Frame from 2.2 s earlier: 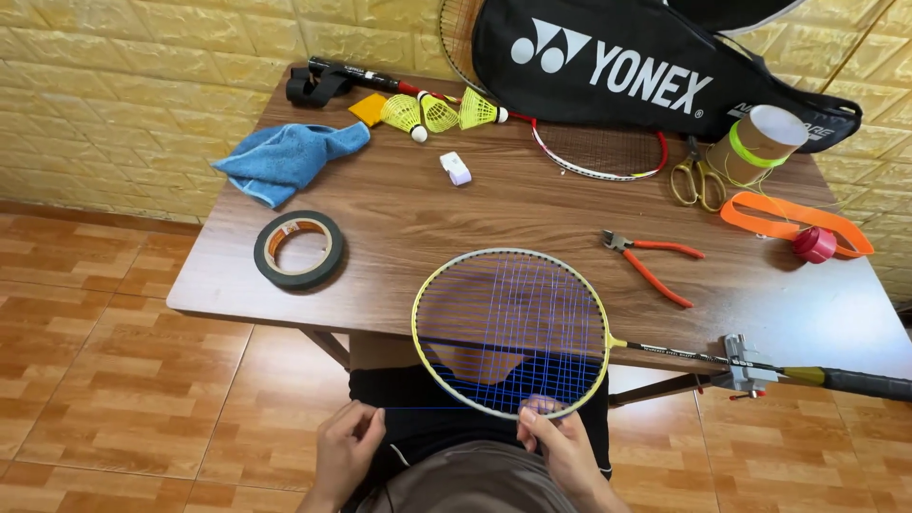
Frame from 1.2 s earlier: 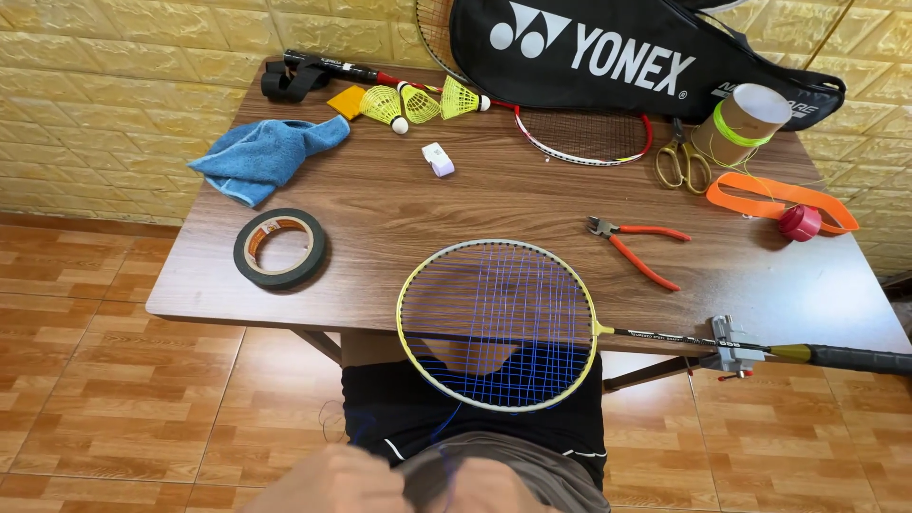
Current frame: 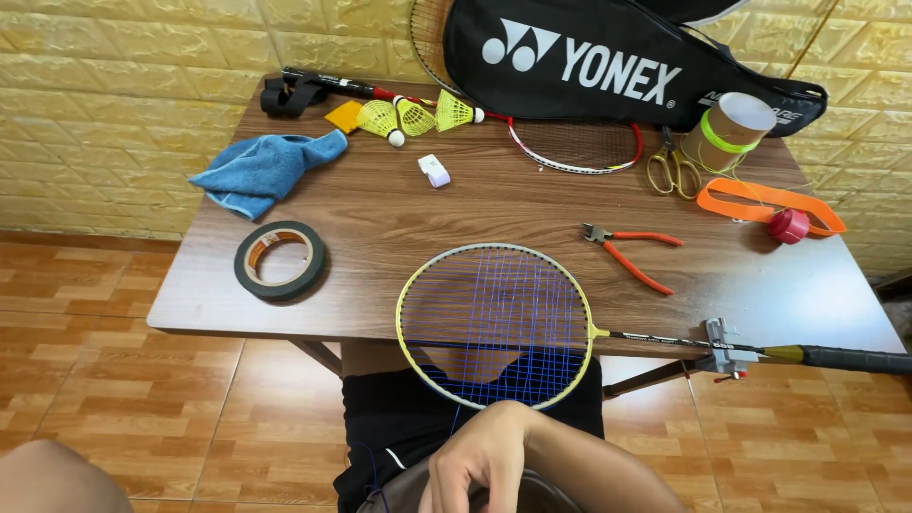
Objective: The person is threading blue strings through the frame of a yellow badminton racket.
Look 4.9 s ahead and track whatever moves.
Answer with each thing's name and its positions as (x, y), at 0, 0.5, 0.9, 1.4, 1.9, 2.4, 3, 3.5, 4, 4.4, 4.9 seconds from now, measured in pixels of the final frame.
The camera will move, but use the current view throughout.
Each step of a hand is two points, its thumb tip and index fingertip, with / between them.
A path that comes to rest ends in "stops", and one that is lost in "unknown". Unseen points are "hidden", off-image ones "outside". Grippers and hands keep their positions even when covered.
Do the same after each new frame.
blue racket string: (456, 422) (458, 425) (462, 426) (461, 423) (459, 421) (460, 420) (461, 421) (460, 421) (460, 440) (455, 442) (449, 442)
right hand: outside/(490, 502) outside/(505, 504) outside/(507, 507) outside/(504, 507) outside/(501, 504) outside/(500, 503) outside/(505, 506) outside/(502, 508) outside outside (487, 503)/(458, 475)

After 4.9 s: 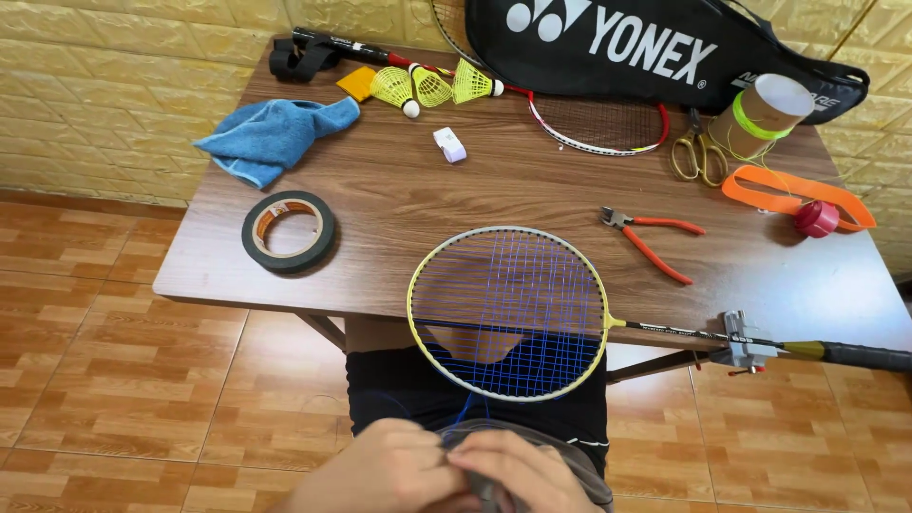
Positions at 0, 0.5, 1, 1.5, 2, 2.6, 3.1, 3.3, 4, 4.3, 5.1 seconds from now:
blue racket string: (459, 420) (448, 478) (467, 421) (499, 470) (531, 418) (468, 423) (470, 420) (468, 416) (468, 413) (479, 412) (461, 417)
left hand: (451, 495)/(440, 478) (373, 466)/(353, 455) (474, 492)/(431, 480) (438, 477)/(413, 467) (281, 389)/(282, 393) outside outside outside outside (503, 476)/(489, 439) (433, 397)/(435, 399)
right hand: (495, 481)/(468, 453) outside (595, 488)/(572, 430) (675, 504)/(662, 500) (881, 449)/(866, 446) (505, 489)/(485, 477) (489, 486)/(473, 496) (472, 464)/(458, 466) (520, 454)/(517, 444) (517, 453)/(514, 444) (459, 468)/(456, 446)

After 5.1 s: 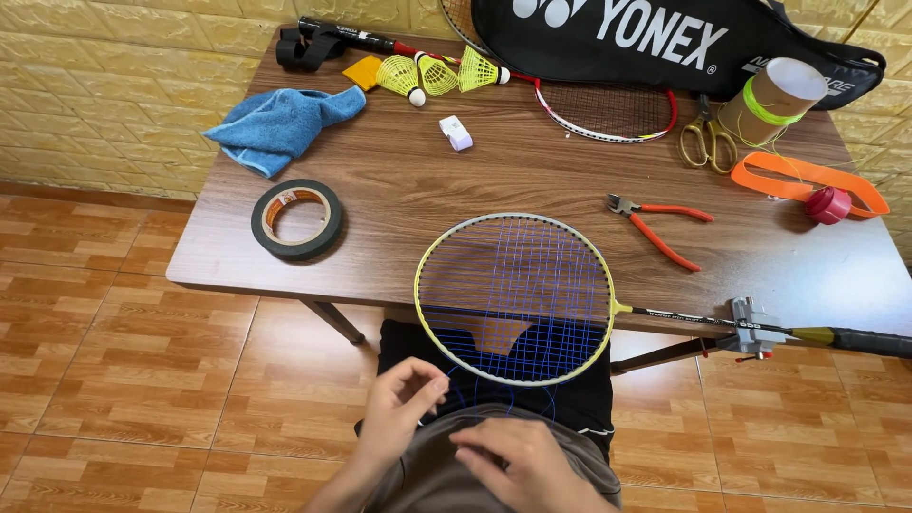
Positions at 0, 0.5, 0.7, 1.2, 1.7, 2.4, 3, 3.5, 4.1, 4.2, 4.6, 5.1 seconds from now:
left hand: (440, 382)/(442, 384) (456, 389)/(457, 389) (457, 389)/(458, 390) (456, 388)/(457, 387) (463, 386)/(462, 385) (465, 382)/(465, 384) (466, 378)/(470, 381) (463, 376)/(467, 381) (473, 376)/(467, 378) (471, 377)/(463, 378) stops
right hand: (465, 450)/(462, 429) (475, 442)/(472, 433) (474, 441)/(471, 433) (476, 439)/(473, 429) (477, 440)/(474, 429) (490, 417)/(484, 416) (510, 378)/(508, 384) (509, 379)/(508, 389) (489, 362)/(482, 357) (481, 359)/(475, 354) (482, 362)/(476, 362) (480, 360)/(476, 362)

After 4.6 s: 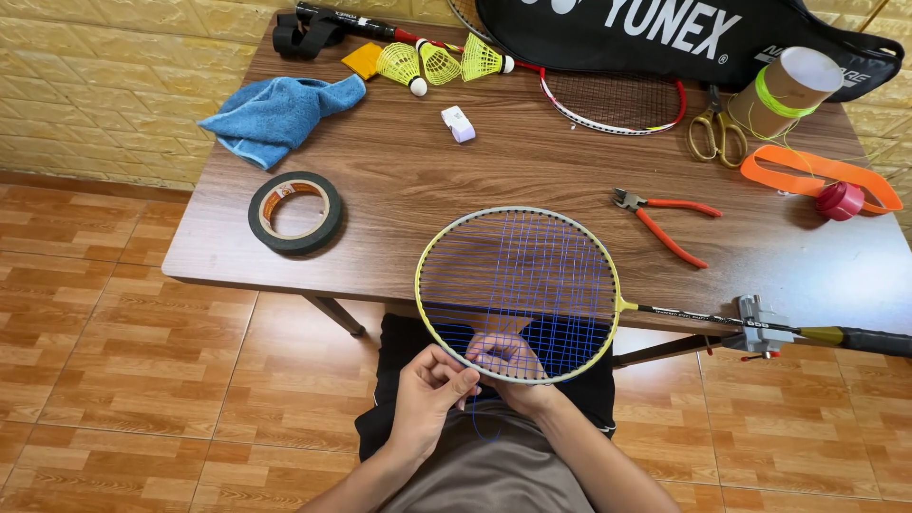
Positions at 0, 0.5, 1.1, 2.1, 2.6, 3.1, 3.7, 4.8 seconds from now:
blue racket string: (477, 409) (474, 412) (469, 413) (471, 405) (470, 405) (477, 375) (478, 387) (490, 389)
left hand: (471, 371)/(462, 373) (473, 373)/(459, 371) (473, 374)/(458, 371) (463, 378)/(469, 375) (464, 377)/(451, 365) (462, 373)/(467, 362) (470, 354)/(463, 349) (476, 340)/(476, 328)
right hand: (482, 359)/(475, 358) (480, 357)/(476, 359) (482, 349)/(467, 349) (488, 381)/(477, 361) (490, 390)/(476, 359) (503, 396)/(470, 368) (509, 399)/(474, 365) (538, 387)/(531, 346)

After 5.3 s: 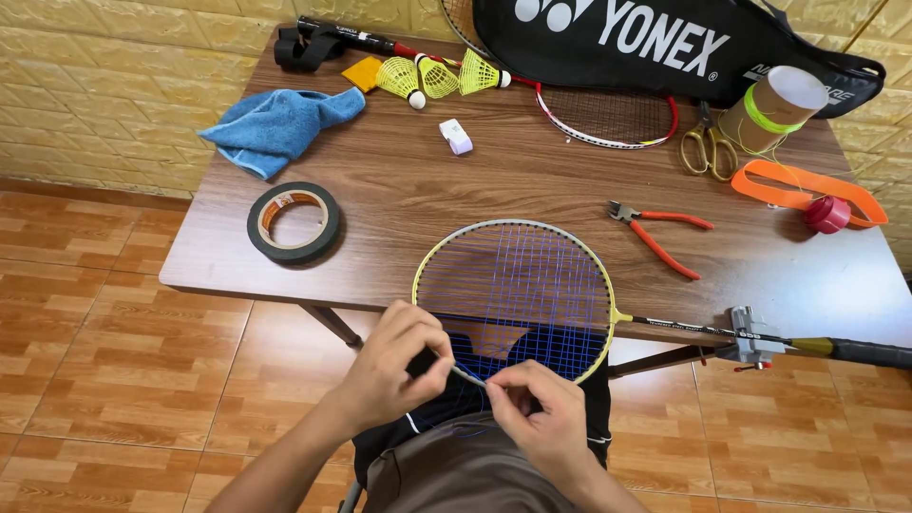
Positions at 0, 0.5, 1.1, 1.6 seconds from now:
blue racket string: (473, 379) (463, 401) stops
left hand: (444, 360)/(438, 350) (433, 354)/(445, 345) (451, 371)/(468, 362) (440, 363)/(471, 356)

